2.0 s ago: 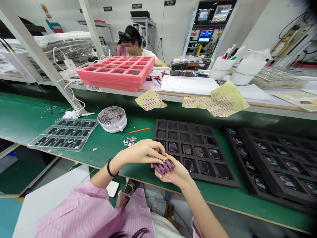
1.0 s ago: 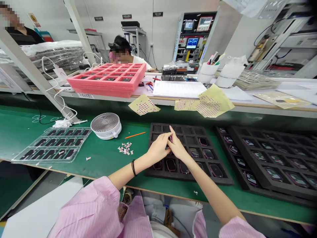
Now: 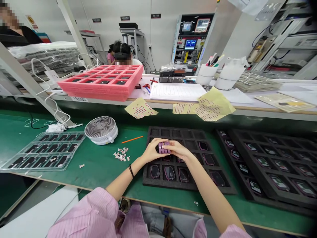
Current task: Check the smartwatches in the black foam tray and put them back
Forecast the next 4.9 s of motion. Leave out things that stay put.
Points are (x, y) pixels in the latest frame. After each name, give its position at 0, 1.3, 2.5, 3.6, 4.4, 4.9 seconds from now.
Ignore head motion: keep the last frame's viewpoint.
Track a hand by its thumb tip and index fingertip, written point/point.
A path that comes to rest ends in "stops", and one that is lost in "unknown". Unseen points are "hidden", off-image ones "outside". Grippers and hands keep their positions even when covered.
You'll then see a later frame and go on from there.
stack of purple smartwatches: (164, 148) (168, 143) (169, 142) (168, 143) stops
left hand: (168, 155)/(168, 141) (155, 140)/(156, 137) (154, 141)/(156, 137) (154, 142)/(155, 139) (155, 142)/(156, 138) (154, 143)/(158, 136)
right hand: (162, 147)/(160, 144) (165, 139)/(166, 137) (165, 140)/(166, 137) (165, 141)/(164, 138) stops

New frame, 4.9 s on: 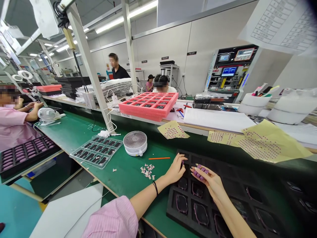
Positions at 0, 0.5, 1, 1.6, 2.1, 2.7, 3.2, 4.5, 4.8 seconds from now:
stack of purple smartwatches: (200, 173) (200, 174) (203, 171) (227, 174) hidden hidden hidden hidden hidden
left hand: (184, 167)/(189, 161) (185, 170)/(190, 161) (196, 175)/(200, 155) (221, 185)/(219, 170) (203, 177)/(209, 171) (196, 173)/(210, 170) (220, 182)/(219, 171) (275, 220)/(282, 209) (290, 227)/(287, 213)
right hand: (196, 169)/(196, 165) (196, 169)/(196, 165) (198, 169)/(197, 164) (231, 167)/(224, 168) (219, 177)/(216, 168) (210, 187)/(210, 175) (222, 183)/(223, 174) (214, 206)/(215, 193) (224, 208)/(220, 196)

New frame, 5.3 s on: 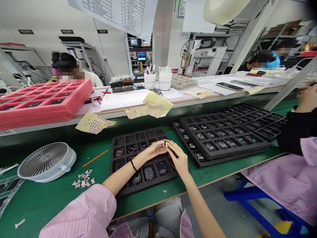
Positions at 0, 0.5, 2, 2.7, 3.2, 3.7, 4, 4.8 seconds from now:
stack of purple smartwatches: (165, 144) (165, 144) (168, 144) (160, 150) (159, 152) (161, 151) (160, 147) (160, 150)
left hand: (165, 142)/(167, 142) (165, 143)/(168, 141) (170, 151)/(170, 144) (162, 150)/(163, 147) (160, 147)/(162, 147) (159, 146)/(163, 148) (160, 143)/(162, 141) (160, 145)/(163, 146)
right hand: (169, 150)/(166, 143) (169, 151)/(166, 143) (180, 153)/(178, 147) (167, 156)/(163, 148) (165, 155)/(161, 148) (163, 153)/(161, 143) (160, 154)/(165, 142) (166, 154)/(161, 147)

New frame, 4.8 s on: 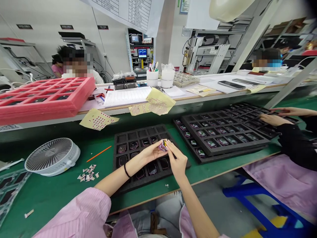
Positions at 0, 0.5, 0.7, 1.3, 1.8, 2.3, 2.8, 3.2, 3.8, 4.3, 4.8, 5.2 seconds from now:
stack of purple smartwatches: (163, 146) (164, 147) (165, 148) (163, 150) (157, 142) (150, 153) (147, 150) (131, 165) (129, 167) (130, 167) (127, 166) (126, 168)
left hand: (162, 141)/(166, 142) (162, 142)/(166, 146) (163, 142)/(166, 145) (162, 154)/(163, 152) (159, 149)/(159, 144) (148, 158)/(154, 151) (148, 156)/(150, 145) (135, 170)/(135, 150) (92, 172)/(95, 173) (93, 174)/(94, 172) (99, 166)/(99, 165) (114, 177)/(118, 175)
right hand: (169, 150)/(164, 142) (166, 151)/(165, 141) (167, 150)/(165, 141) (169, 150)/(170, 142) (162, 152)/(165, 143) (159, 153)/(162, 144) (151, 152)/(154, 143) (128, 159)/(128, 154) (129, 160)/(122, 161) (129, 161)/(123, 161) (128, 159)/(121, 162) (126, 160)/(120, 164)

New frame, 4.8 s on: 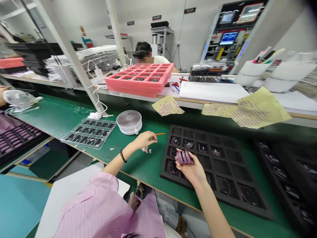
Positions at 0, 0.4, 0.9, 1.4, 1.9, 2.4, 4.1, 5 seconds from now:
stack of purple smartwatches: (185, 157) (188, 159) (190, 163) (188, 167) (177, 176) (183, 169) (198, 172) (215, 213)
left hand: (157, 142)/(157, 142) (178, 162)/(180, 162) (178, 166)/(181, 169) (177, 171)/(179, 173) (171, 179)/(170, 168) (146, 146)/(146, 146) (187, 166)/(198, 165) unknown
right hand: (188, 152)/(179, 150) (190, 153)/(183, 153) (191, 153)/(185, 159) (188, 158)/(179, 161) (176, 168)/(170, 172) (185, 162)/(174, 157) (200, 172)/(210, 157) (226, 217)/(224, 188)

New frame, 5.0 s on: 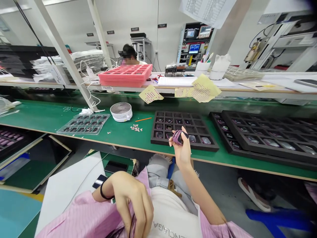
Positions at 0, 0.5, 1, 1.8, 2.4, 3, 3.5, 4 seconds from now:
stack of purple smartwatches: (179, 138) (187, 145) (188, 144) (185, 134) (175, 128) (168, 124) (168, 124) hidden
small pink plastic part: hidden hidden hidden hidden (138, 126) (162, 117) (165, 118) (160, 122)
left hand: outside outside (131, 172)/(128, 191) (145, 148)/(143, 157) (142, 131)/(142, 131) (159, 117)/(160, 117) (164, 120)/(166, 119) (156, 124)/(159, 121)
right hand: (182, 133)/(183, 126) (190, 141)/(189, 133) (191, 138)/(190, 133) (187, 130)/(185, 126) (176, 124)/(174, 120) (170, 121)/(171, 116) (169, 122)/(172, 117) unknown

